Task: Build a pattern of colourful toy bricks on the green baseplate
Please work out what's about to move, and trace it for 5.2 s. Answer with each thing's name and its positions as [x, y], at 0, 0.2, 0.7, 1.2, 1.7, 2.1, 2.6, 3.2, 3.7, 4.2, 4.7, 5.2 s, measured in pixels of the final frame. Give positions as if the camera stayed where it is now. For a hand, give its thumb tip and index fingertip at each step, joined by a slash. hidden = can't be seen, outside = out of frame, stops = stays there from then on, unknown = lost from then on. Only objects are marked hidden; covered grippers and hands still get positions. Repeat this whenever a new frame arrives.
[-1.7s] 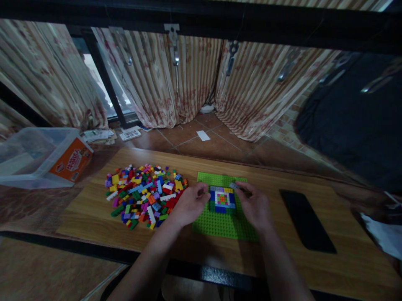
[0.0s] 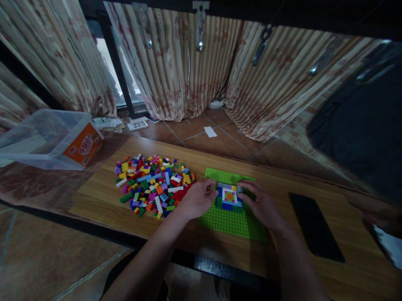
dark blue brick: hidden hidden hidden hidden [170, 216] [170, 216] [170, 216] [169, 215] [199, 191] [209, 188] [233, 181] [231, 186]
left hand: [218, 192]/[221, 192] [218, 192]/[221, 189] [216, 193]/[219, 189] [197, 177]/[200, 173] [167, 181]/[170, 181] [168, 175]/[172, 174] [171, 175]/[176, 173] [173, 174]/[176, 173] [195, 188]/[198, 189] [207, 189]/[210, 188] [220, 193]/[222, 179] [225, 196]/[227, 177]
right hand: [239, 194]/[236, 186] [239, 194]/[236, 187] [238, 193]/[235, 187] [245, 188]/[243, 179] [238, 184]/[233, 182] [187, 213]/[184, 204] [184, 208]/[181, 204] [171, 218]/[170, 213] [200, 195]/[199, 189] [211, 192]/[211, 185] [236, 184]/[234, 181] [234, 187]/[231, 185]

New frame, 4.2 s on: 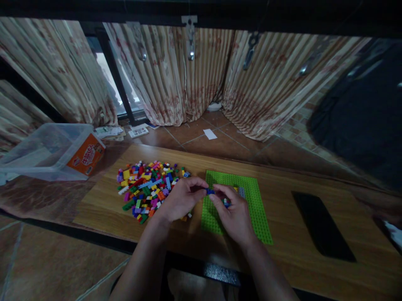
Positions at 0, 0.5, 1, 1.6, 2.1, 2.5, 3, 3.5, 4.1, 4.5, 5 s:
dark blue brick: [210, 191] [234, 183] [232, 188] [235, 189] [233, 189] stops
left hand: [208, 193]/[211, 191] [221, 196]/[223, 182] [227, 199]/[228, 179] [229, 199]/[229, 180] [230, 200]/[229, 180] [231, 200]/[229, 180] [222, 192]/[221, 176] [203, 174]/[202, 167] [190, 171]/[190, 166] [168, 163]/[167, 158] [139, 162]/[139, 158]
right hand: [212, 196]/[212, 188] [237, 186]/[235, 183] [236, 189]/[233, 187] [245, 183]/[242, 181] [238, 184]/[235, 186] [237, 184]/[235, 187] [237, 184]/[235, 187] [232, 183]/[232, 184] [231, 184]/[231, 186] [233, 183]/[232, 181] [193, 200]/[189, 197]

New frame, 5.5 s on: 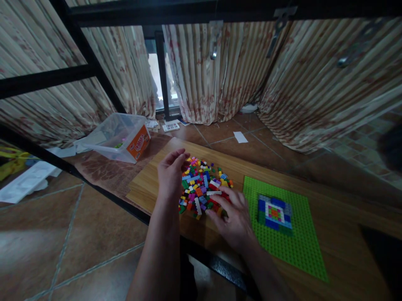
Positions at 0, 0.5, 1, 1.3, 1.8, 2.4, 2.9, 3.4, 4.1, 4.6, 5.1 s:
left hand: [187, 155]/[185, 152] [170, 154]/[166, 150] [169, 155]/[166, 153] [175, 155]/[172, 152] [176, 156]/[172, 152] [177, 156]/[174, 152] [178, 156]/[175, 152] [177, 156]/[174, 152] [178, 156]/[175, 152] [182, 156]/[179, 153] [184, 156]/[180, 154]
right hand: [210, 209]/[210, 198] [225, 200]/[220, 194] [197, 220]/[192, 211] [197, 218]/[192, 211] [216, 207]/[210, 202] [238, 200]/[234, 195] [227, 205]/[224, 200] [211, 208]/[209, 202] [230, 199]/[227, 193] [224, 202]/[217, 196] [231, 199]/[225, 196]

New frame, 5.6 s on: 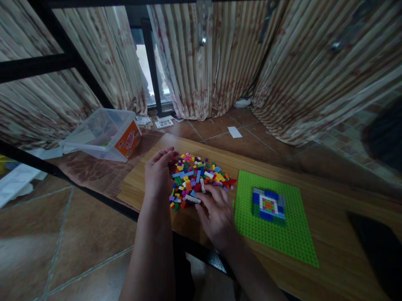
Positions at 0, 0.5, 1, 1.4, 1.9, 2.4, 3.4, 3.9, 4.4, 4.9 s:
light blue brick: [194, 194] [197, 195] [203, 198] [206, 194] [244, 180] [263, 188] stops
left hand: [177, 153]/[174, 151] [174, 152]/[172, 150] [175, 152]/[172, 151] [177, 152]/[174, 150] [204, 156]/[201, 155] [251, 190]/[254, 179] [256, 196]/[258, 182] [256, 197]/[260, 182] [259, 187]/[263, 189] [259, 187]/[264, 189]
right hand: [199, 205]/[194, 195] [199, 200]/[196, 191] [203, 201]/[203, 197] [205, 197]/[205, 195] [247, 185]/[243, 177] [265, 192]/[260, 188] [266, 185]/[262, 187] stops

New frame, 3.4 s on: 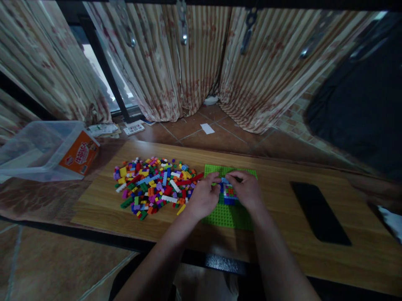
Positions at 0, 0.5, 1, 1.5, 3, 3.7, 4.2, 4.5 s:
small lime green brick: [196, 198] [196, 198] [196, 198] [196, 198] [196, 198] [194, 198] [219, 183] [237, 180]
left hand: [218, 187]/[221, 174] [219, 188]/[221, 174] [221, 178]/[226, 179] [222, 178]/[226, 179] [173, 157]/[173, 155] [164, 161]/[166, 161] [186, 167]/[190, 167] [207, 177]/[211, 176]
right hand: [227, 175]/[225, 178] [227, 176]/[225, 179] [227, 175]/[224, 179] [227, 175]/[224, 178] [234, 171]/[229, 173] [198, 202]/[190, 198] [222, 187]/[218, 182] [240, 184]/[236, 178]

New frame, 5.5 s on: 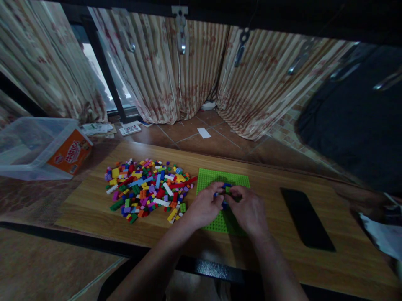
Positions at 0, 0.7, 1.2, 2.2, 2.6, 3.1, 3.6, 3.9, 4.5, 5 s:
left hand: [222, 197]/[225, 185] [224, 198]/[228, 185] [223, 199]/[228, 186] [225, 201]/[229, 186] [225, 201]/[229, 185] [226, 202]/[229, 186] [226, 204]/[229, 189] [226, 205]/[232, 196] stops
right hand: [227, 193]/[228, 193] [231, 194]/[227, 187] [231, 194]/[227, 187] [238, 189]/[237, 183] [231, 195]/[233, 182] [231, 194]/[232, 183] [234, 188]/[233, 183] stops

